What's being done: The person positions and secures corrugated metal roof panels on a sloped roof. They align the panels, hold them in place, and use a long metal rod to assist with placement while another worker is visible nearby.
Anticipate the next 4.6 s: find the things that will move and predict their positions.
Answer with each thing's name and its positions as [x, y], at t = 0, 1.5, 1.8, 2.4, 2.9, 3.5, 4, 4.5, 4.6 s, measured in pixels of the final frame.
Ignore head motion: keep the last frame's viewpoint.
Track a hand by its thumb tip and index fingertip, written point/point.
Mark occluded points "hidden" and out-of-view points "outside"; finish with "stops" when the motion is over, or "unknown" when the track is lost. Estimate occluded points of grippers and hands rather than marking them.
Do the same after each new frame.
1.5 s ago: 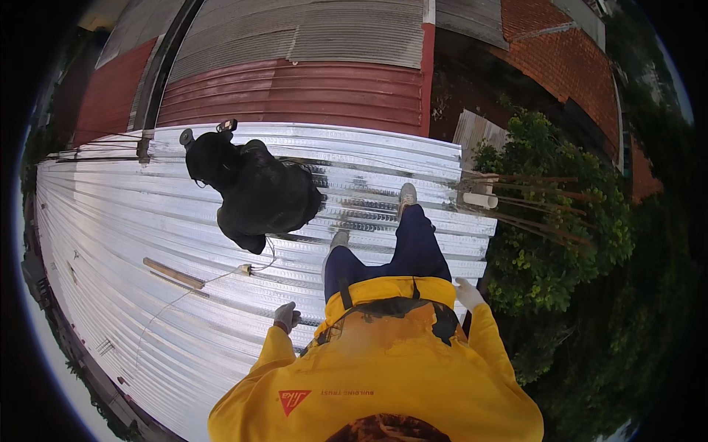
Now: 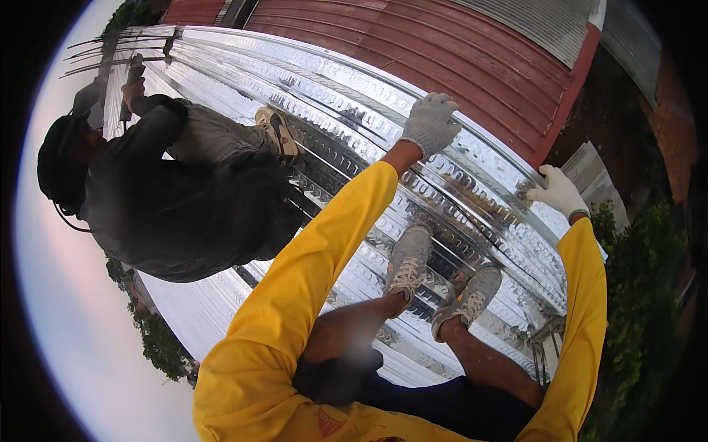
shiny corrugated metal panel: [371, 127] [363, 114] [374, 97] [369, 100] [370, 96] [382, 91] [381, 93] [437, 127] [446, 132]
left hand: [457, 125]/[452, 107] [455, 123]/[452, 105] [456, 121]/[451, 102] [457, 122]/[454, 104] [457, 127]/[451, 102] [458, 121]/[452, 101] [457, 117]/[452, 99] [453, 115]/[443, 95] [450, 115]/[442, 97]

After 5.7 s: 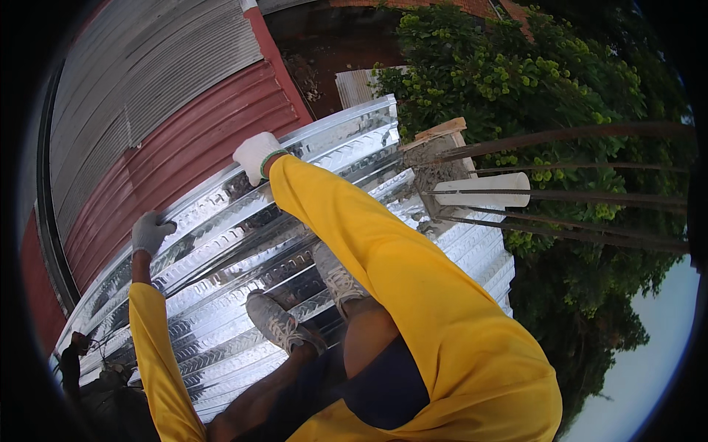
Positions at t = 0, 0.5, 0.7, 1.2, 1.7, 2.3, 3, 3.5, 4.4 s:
shiny corrugated metal panel: [194, 227] [147, 264] [141, 243] [212, 220] [238, 215] [234, 191] [237, 182] [232, 190] [235, 190]
left hand: [172, 226]/[160, 224] [178, 231]/[167, 225] [183, 210]/[172, 205] [183, 215]/[177, 209] [199, 202]/[192, 197] [198, 201]/[192, 195] [196, 201]/[191, 192] stops
right hand: [257, 176]/[249, 166] [262, 182]/[253, 162] [273, 172]/[264, 153] [244, 169]/[239, 163] [265, 219]/[263, 199] [359, 329]/[357, 312] [555, 268]/[563, 255] [609, 217]/[597, 211] [609, 213]/[595, 208]

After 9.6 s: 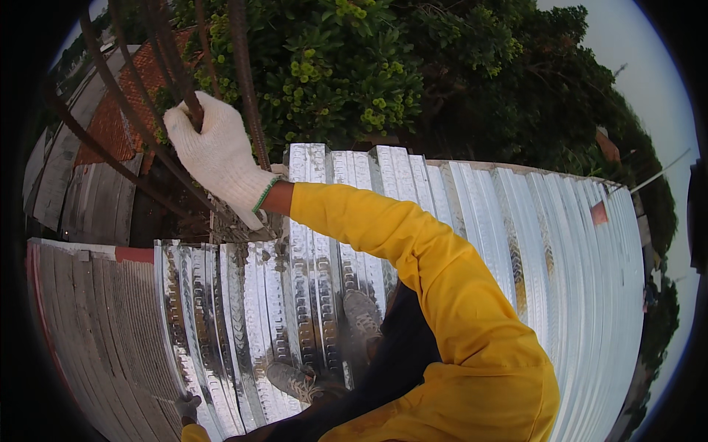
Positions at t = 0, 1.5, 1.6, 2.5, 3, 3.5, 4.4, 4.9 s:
shiny corrugated metal panel: [201, 370] [203, 374] [203, 382] [215, 391] [214, 374] [210, 365] stops
left hand: [197, 398]/[191, 395] [202, 401]/[195, 398] [203, 402]/[195, 399] [209, 396]/[203, 395] [210, 392]/[204, 389] [206, 384]/[201, 385] stops
right hand: [174, 113]/[181, 124] [181, 114]/[189, 124] [180, 115]/[187, 124] [186, 101]/[191, 109] [182, 105]/[191, 114] stops

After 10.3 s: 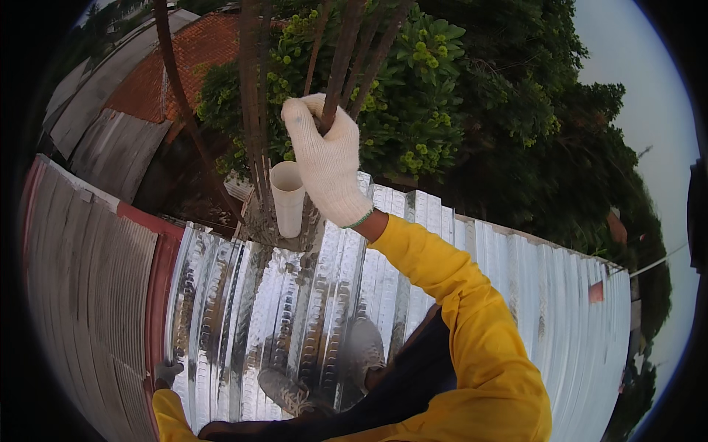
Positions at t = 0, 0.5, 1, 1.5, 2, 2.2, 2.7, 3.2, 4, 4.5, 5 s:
shiny corrugated metal panel: [196, 351] [195, 352] [194, 352] [196, 351] [191, 362] [194, 367] [197, 357] stops
right hand: [292, 104]/[290, 118] [296, 103]/[293, 120] [298, 106]/[296, 119] [301, 106]/[299, 122] [314, 96]/[309, 108] [305, 97]/[300, 110] [305, 94]/[300, 107] [303, 100]/[300, 109] stops

